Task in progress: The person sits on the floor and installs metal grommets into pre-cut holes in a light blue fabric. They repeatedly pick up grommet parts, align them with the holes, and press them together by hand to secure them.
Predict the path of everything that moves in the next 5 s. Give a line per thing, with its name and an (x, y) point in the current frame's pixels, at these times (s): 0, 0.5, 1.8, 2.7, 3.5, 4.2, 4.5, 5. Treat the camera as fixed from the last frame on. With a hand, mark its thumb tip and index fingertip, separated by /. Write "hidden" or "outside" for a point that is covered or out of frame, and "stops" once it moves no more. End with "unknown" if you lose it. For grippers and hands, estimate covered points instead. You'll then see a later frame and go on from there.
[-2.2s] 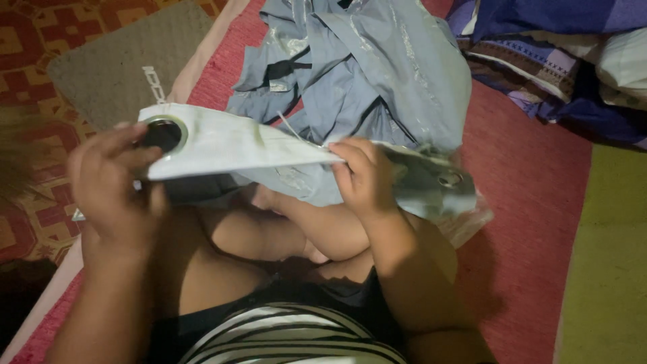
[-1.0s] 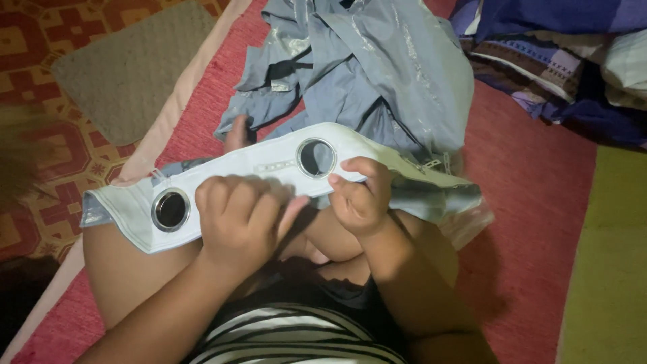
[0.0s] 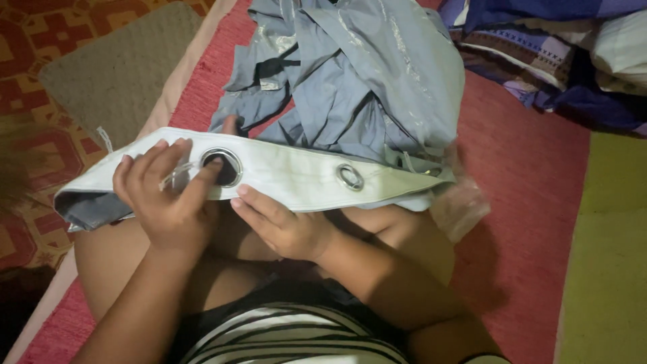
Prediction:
light blue curtain with white header: (278, 177) (286, 156) (278, 177) (282, 187) (278, 185) (286, 193) (285, 195) (272, 187)
metal grommet ring with plastic tab: (132, 183) (114, 158) (261, 194) (273, 218) (295, 209) (362, 148) (317, 156) (293, 185)
metal grommet ring with plastic tab: (219, 167) (255, 143) hidden hidden (292, 183) (280, 179) (278, 180) (268, 191)
left hand: (214, 173)/(216, 167) (231, 207)/(211, 191) (245, 218)/(247, 200) (265, 201)/(271, 203) (274, 219)/(268, 187) (185, 195)/(185, 170) (181, 195)/(180, 169) (140, 191)/(144, 182)
right hand: (254, 212)/(237, 202) (274, 192)/(269, 182) (276, 197)/(276, 178) (277, 203)/(279, 198) (279, 205)/(316, 209) (362, 147)/(380, 143) (333, 152)/(337, 145) (307, 202)/(296, 197)

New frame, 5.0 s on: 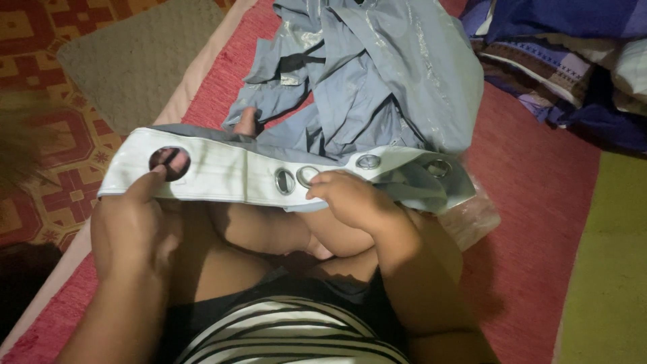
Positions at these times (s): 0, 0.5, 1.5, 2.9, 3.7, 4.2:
light blue curtain with white header: (288, 177) (299, 181) (301, 175) (282, 172) (305, 165) (302, 164)
metal grommet ring with plastic tab: (308, 177) (288, 179) (271, 186) (192, 153) (280, 181) (284, 182)
metal grommet ring with plastic tab: (284, 181) (282, 183) (267, 188) (179, 153) (275, 174) (280, 177)
left hand: (160, 170)/(164, 161) (208, 178)/(209, 150) (257, 198)/(259, 179) (166, 162)/(166, 142) (276, 202)/(266, 176) (284, 196)/(275, 183)
right hand: (321, 195)/(310, 189) (290, 198)/(281, 159) (290, 181)/(283, 172) (366, 148)/(362, 121) (287, 198)/(289, 188) (289, 198)/(288, 190)

